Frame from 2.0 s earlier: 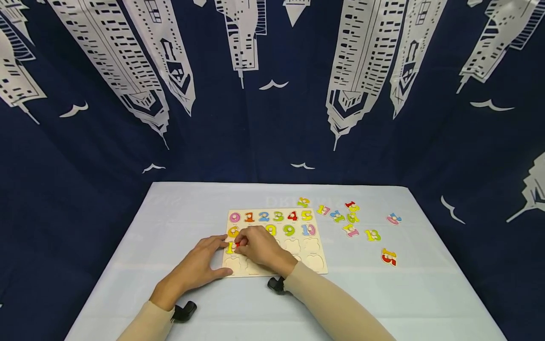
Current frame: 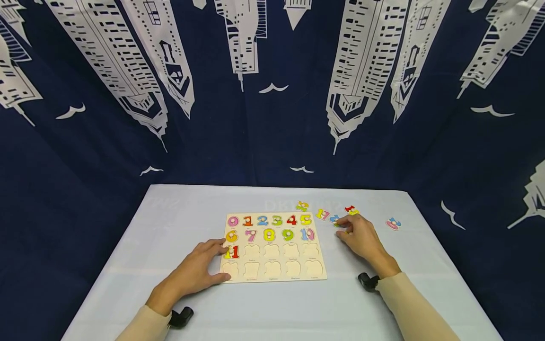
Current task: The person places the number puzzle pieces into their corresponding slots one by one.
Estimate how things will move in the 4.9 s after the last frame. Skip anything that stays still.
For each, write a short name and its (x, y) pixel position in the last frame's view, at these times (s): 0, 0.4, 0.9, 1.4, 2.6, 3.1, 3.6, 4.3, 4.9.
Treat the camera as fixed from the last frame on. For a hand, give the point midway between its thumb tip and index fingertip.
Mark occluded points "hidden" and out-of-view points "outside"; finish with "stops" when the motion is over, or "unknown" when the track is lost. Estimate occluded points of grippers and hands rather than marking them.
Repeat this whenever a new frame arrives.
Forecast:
green and blue number 12 puzzle piece: (336, 221) (336, 221) (335, 221) (334, 220) (264, 249) (250, 252) stops
right hand: (343, 229) (346, 224) (341, 221) (341, 220) (267, 248) (256, 251) (257, 251) (286, 243) (337, 233)

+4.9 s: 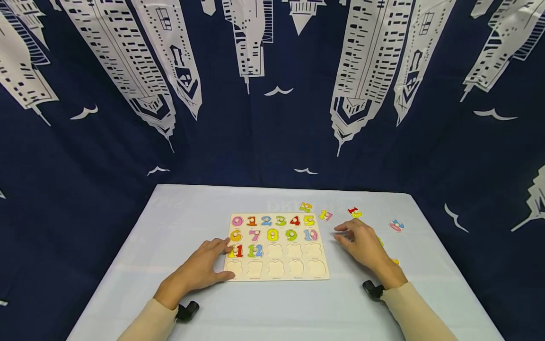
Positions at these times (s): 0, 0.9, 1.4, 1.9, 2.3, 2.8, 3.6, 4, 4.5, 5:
yellow and green number 13 puzzle piece: (375, 242) (373, 241) (369, 239) (343, 239) (312, 244) (279, 252) stops
right hand: (341, 234) (378, 241) (376, 239) (349, 239) (317, 244) (285, 252) (281, 249) (307, 244) (349, 233) (360, 238)

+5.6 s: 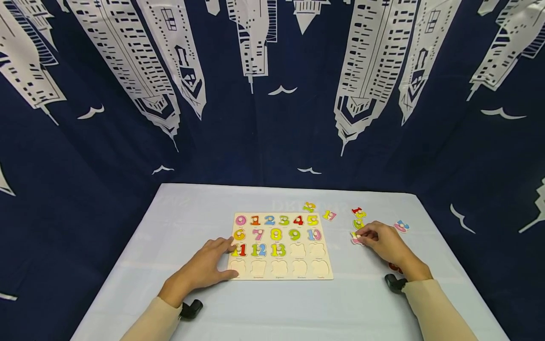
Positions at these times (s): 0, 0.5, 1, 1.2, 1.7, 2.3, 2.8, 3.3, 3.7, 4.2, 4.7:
pink and yellow number 14 puzzle piece: (357, 237) (347, 240) (327, 242) (314, 245) (298, 250) stops
right hand: (364, 238) (354, 240) (335, 243) (322, 246) (304, 250) (303, 250) (308, 250) (339, 250) (380, 254) (399, 265) (397, 264)

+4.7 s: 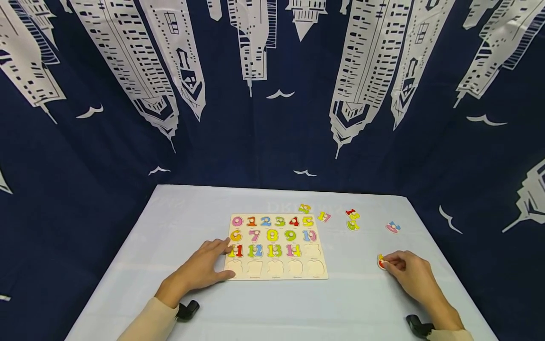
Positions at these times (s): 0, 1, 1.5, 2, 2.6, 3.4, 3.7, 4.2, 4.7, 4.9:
yellow and red number 15 puzzle piece: (383, 261) (319, 249) (312, 250) stops
green and yellow number 16 puzzle piece: (305, 208) (305, 208) (305, 208) (305, 208) (305, 208) (303, 208) (303, 208) (305, 208) (297, 215) (289, 223)
right hand: (390, 262) (325, 249) (317, 251) (316, 250) (316, 227) (309, 207) (308, 208) (311, 206) (303, 214) (293, 224)

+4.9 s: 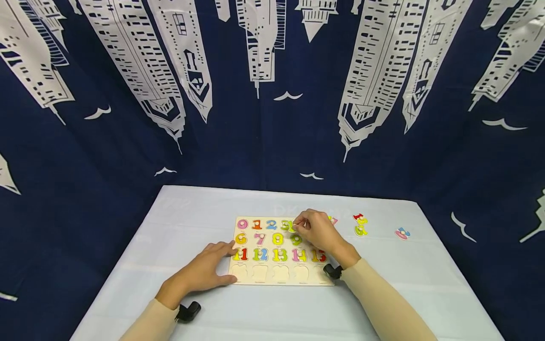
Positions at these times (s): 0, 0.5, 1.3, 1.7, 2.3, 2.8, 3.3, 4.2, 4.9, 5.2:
green and yellow number 16 puzzle piece: (295, 226) (258, 259) (239, 270) stops
yellow and pink number 17 puzzle piece: (333, 220) (333, 220) (333, 220) (333, 220) (333, 220) (333, 220) (331, 220) (310, 230) (265, 268) (259, 272)
right hand: (300, 227) (264, 258) (244, 272) (249, 270) (290, 237) (326, 218) (337, 221) (316, 231) (272, 266) (265, 271)

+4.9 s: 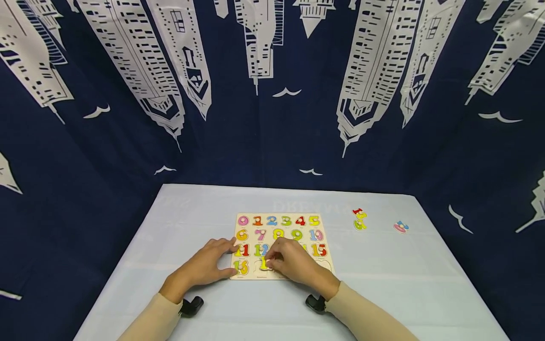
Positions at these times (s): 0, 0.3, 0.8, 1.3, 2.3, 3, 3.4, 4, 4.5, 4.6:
red and yellow number 18 puzzle piece: (359, 213) (359, 213) (359, 213) (359, 213) (359, 213) (360, 213) (357, 212) (332, 224) (305, 247) (301, 250)
right hand: (273, 261) (267, 266) (266, 265) (290, 246) (360, 211) (365, 212) (361, 209) (335, 223) (310, 247) (305, 252)

